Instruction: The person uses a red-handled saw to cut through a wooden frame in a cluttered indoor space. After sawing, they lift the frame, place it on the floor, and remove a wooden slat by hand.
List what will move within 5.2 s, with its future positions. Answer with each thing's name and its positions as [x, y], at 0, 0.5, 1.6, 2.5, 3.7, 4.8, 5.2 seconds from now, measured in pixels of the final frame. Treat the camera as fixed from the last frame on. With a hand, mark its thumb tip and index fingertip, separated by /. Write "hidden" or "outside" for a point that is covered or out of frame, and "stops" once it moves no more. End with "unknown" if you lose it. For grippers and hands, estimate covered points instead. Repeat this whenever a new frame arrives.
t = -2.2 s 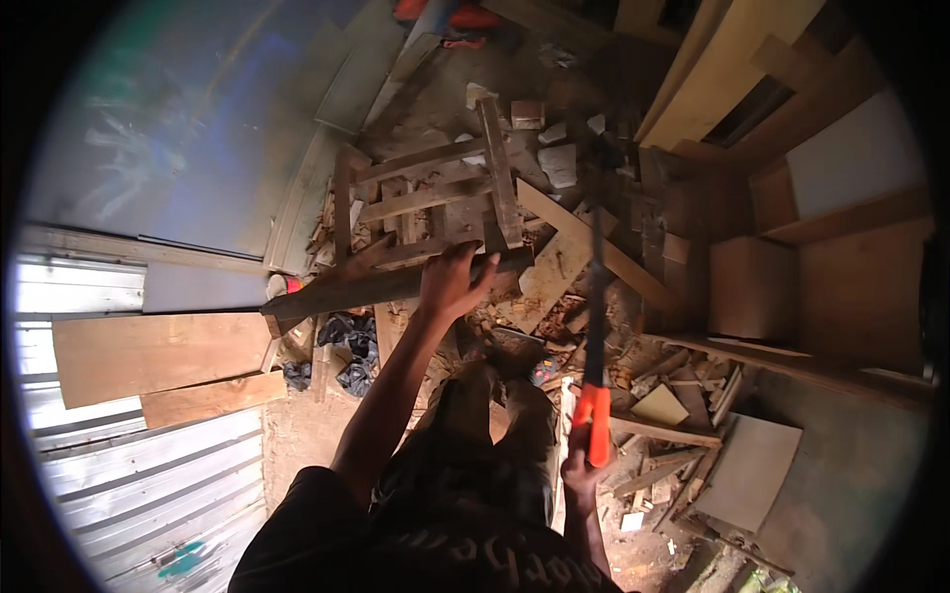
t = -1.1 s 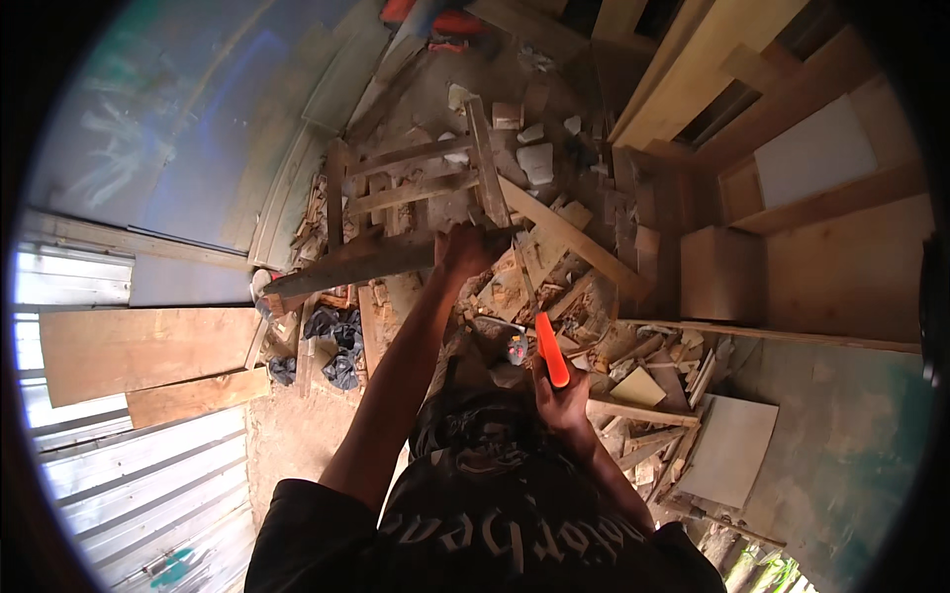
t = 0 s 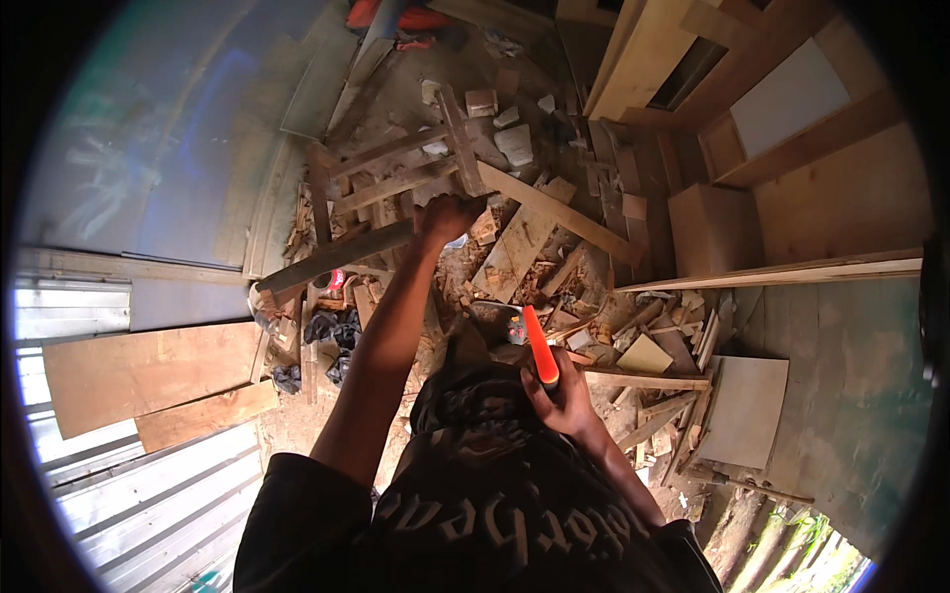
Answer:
red-handled hand saw: [528, 308] [516, 233] [519, 239] [507, 203] [549, 326] [517, 234] [517, 219]
slatted wooden frame: [393, 211] [395, 206] [394, 206] [399, 208] [396, 198] [401, 194] [393, 181]
right hand: [527, 378]/[536, 347] [516, 294]/[529, 291] [520, 300]/[524, 298] [508, 264]/[509, 260] [546, 389]/[555, 392] [520, 282]/[523, 285] [527, 273]/[530, 277]

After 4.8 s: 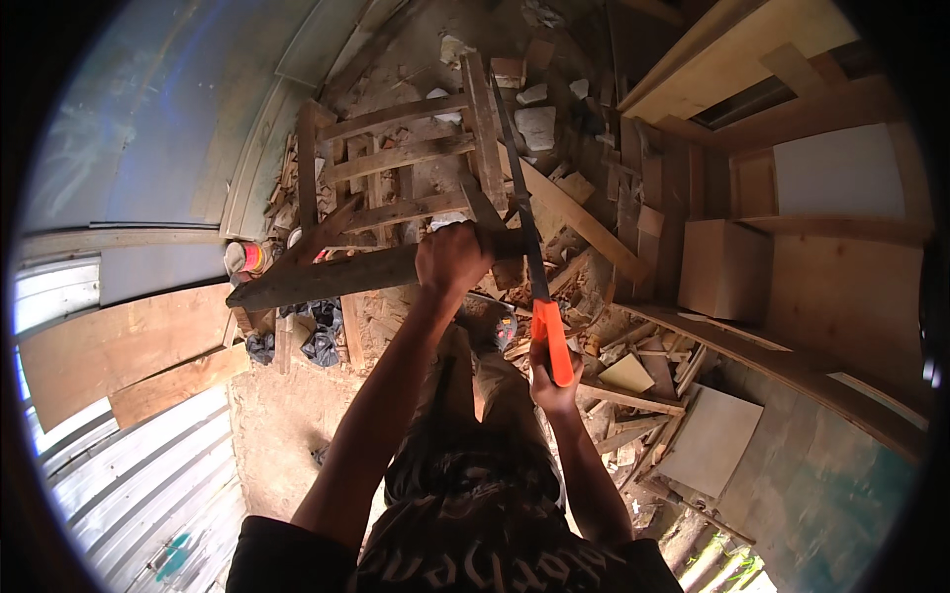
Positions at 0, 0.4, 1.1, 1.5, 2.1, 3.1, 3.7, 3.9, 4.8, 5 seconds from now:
red-handled hand saw: [540, 289] [545, 277] [535, 217] [536, 211] [568, 245] [564, 254] [561, 250] [556, 253] [581, 293] [553, 262]
slatted wooden frame: [404, 208] [395, 189] [395, 161] [392, 159] [395, 163] [398, 174] [401, 161] [400, 158] [404, 166] [402, 177]
left hand: [479, 232]/[470, 244] [485, 244]/[479, 248] [517, 264]/[507, 237] [519, 258]/[510, 235] [520, 260]/[510, 233] [515, 262]/[508, 236] [513, 266]/[509, 235] [513, 267]/[511, 235] [499, 252]/[488, 250] [499, 254]/[488, 255]
right hand: [534, 348]/[536, 352] [547, 355]/[549, 359] [555, 264]/[569, 290] [563, 249]/[572, 282] [613, 292]/[624, 299] [604, 312]/[611, 347] [588, 300]/[600, 320] [576, 319]/[585, 334] [612, 365]/[614, 375] [571, 338]/[579, 349]

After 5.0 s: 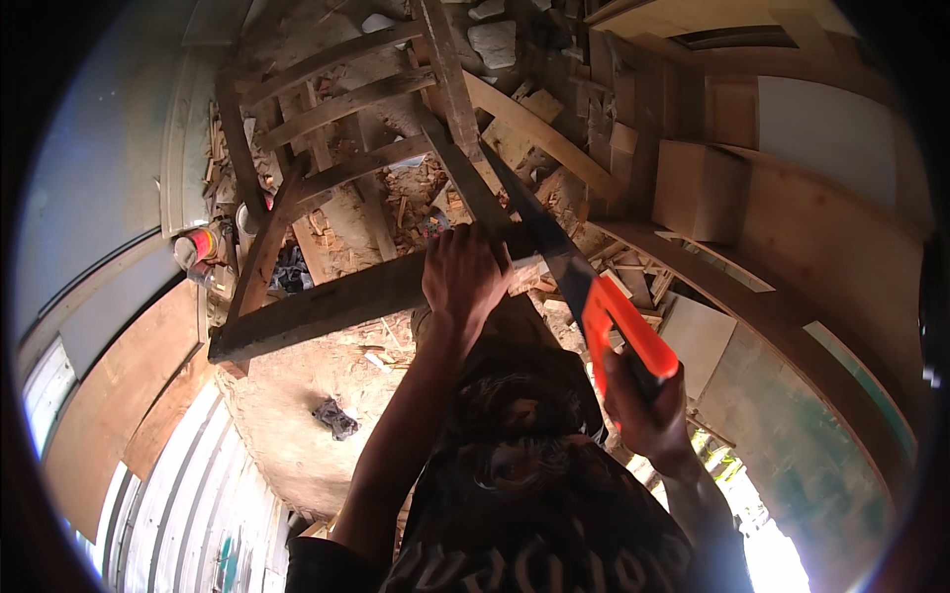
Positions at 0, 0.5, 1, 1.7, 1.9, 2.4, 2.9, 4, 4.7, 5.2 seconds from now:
red-handled hand saw: [579, 285] [616, 369] [603, 369] [596, 337] [564, 273] [556, 281] [567, 285] [577, 337] [600, 372] [594, 364]
slatted wooden frame: [367, 163] [367, 201] [369, 212] [383, 203] [384, 208] [378, 185] [378, 194] [367, 214] [391, 220] [393, 217]
left hand: [499, 244]/[485, 243] [490, 223]/[477, 233] [483, 226]/[476, 230] [487, 215]/[475, 223] [482, 223]/[468, 228] [493, 221]/[475, 228] [485, 219]/[469, 224] [477, 204]/[464, 206] [490, 213]/[473, 211] [483, 206]/[463, 213]
right hand: [606, 378]/[610, 381] [630, 443]/[627, 449] [606, 436]/[603, 423] [607, 405]/[604, 402] [567, 341]/[570, 346] [557, 331]/[559, 333] [566, 360]/[573, 348] [574, 397]/[574, 390] [608, 423]/[607, 423] [603, 410]/[600, 413]

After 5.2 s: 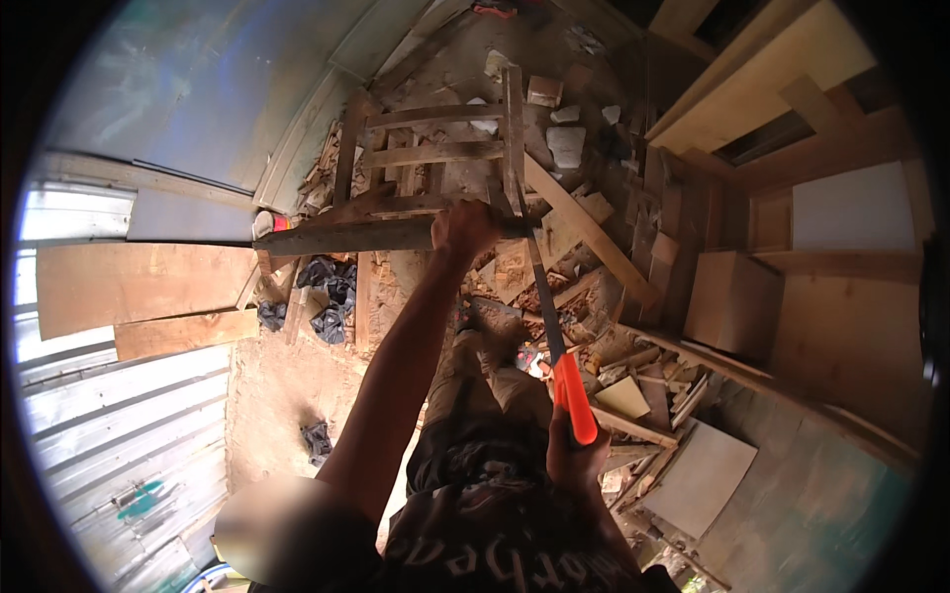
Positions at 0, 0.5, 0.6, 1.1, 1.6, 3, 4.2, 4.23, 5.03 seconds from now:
red-handled hand saw: [557, 341] [564, 350] [557, 310] [539, 226] [502, 345] [541, 242] [548, 321] [549, 321] [633, 309]
left hand: [494, 207]/[480, 218] [494, 201]/[483, 214] [490, 200]/[479, 212] [496, 199]/[481, 205] [491, 190]/[479, 202] [498, 204]/[482, 219] [495, 230]/[480, 240] [497, 226]/[482, 237] [498, 205]/[483, 217]
right hand: [560, 398]/[558, 408] [563, 412]/[562, 417] [558, 374]/[558, 381] [526, 284]/[531, 304] [489, 417]/[498, 409] [530, 307]/[535, 322] [541, 374]/[546, 387] [544, 375]/[548, 385] [579, 394]/[586, 402]

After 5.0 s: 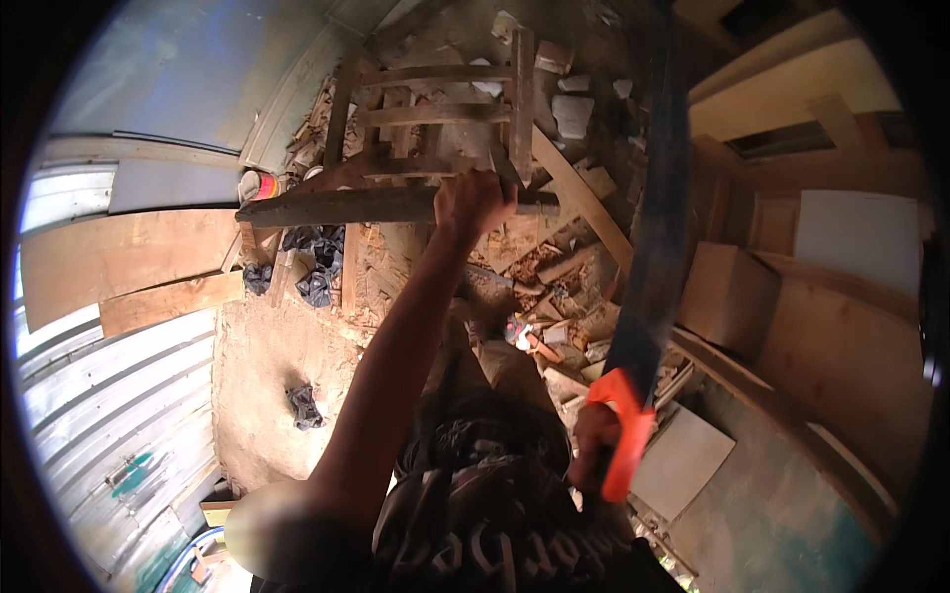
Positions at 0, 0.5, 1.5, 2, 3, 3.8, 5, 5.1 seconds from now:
red-handled hand saw: [641, 326] [556, 314] [567, 350] [553, 327] [561, 304] [552, 328] [541, 347] [542, 355]
left hand: [506, 189]/[488, 199] [503, 183]/[485, 192] [505, 184]/[487, 196] [508, 184]/[490, 194] [536, 212]/[506, 206] [533, 215]/[493, 196] [504, 180]/[487, 198] [504, 177]/[487, 195]
right hand: [575, 409]/[581, 414] [543, 383]/[547, 392] [557, 417]/[561, 433] [534, 402]/[541, 411] [546, 378]/[548, 370] [544, 397]/[543, 391] [529, 410]/[526, 395] [529, 417]/[527, 408]

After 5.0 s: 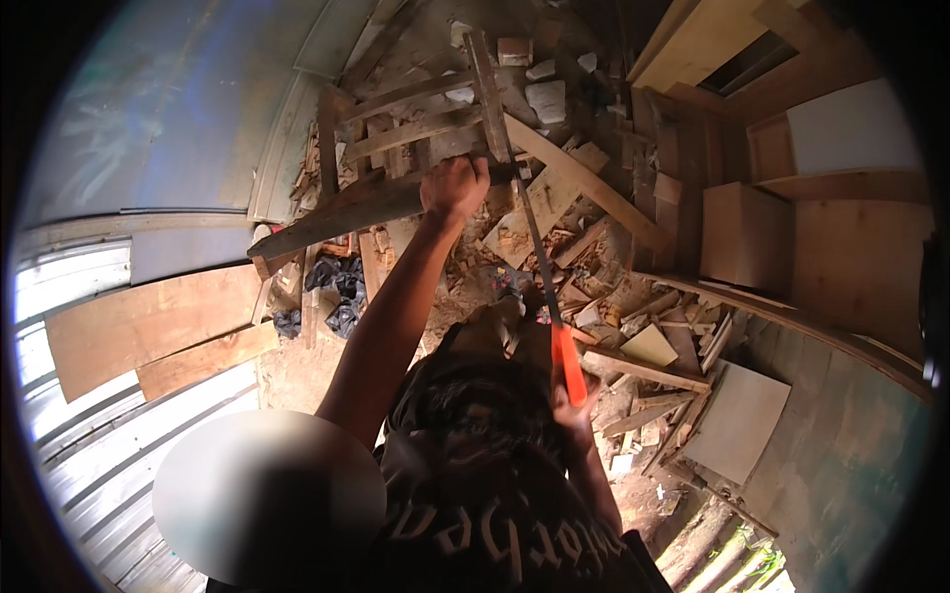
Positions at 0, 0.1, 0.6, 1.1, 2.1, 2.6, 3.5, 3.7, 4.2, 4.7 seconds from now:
red-handled hand saw: [554, 311] [556, 319] [557, 283] [547, 276] [545, 251] [558, 252] [637, 305] [585, 264] [582, 330] [579, 382]
slatted wooden frame: [413, 168] [414, 170] [416, 169] [411, 176] [411, 169] [414, 163] [417, 166] [410, 173] [415, 206] [423, 220]
left hand: [479, 160]/[469, 183] [478, 158]/[469, 180] [478, 155]/[466, 173] [478, 159]/[470, 178] [492, 165]/[480, 180] [483, 166]/[474, 168] [482, 156]/[471, 159] [482, 162]/[473, 171] [520, 254]/[488, 243] [532, 344]/[500, 291]
right hand: [554, 377]/[550, 364] [556, 384]/[554, 377] [556, 352]/[557, 351] [545, 335]/[547, 334] [542, 313]/[553, 314] [559, 313]/[569, 315] [632, 388]/[643, 382] [604, 354]/[610, 338] [607, 400]/[613, 392] [597, 443]/[606, 446]

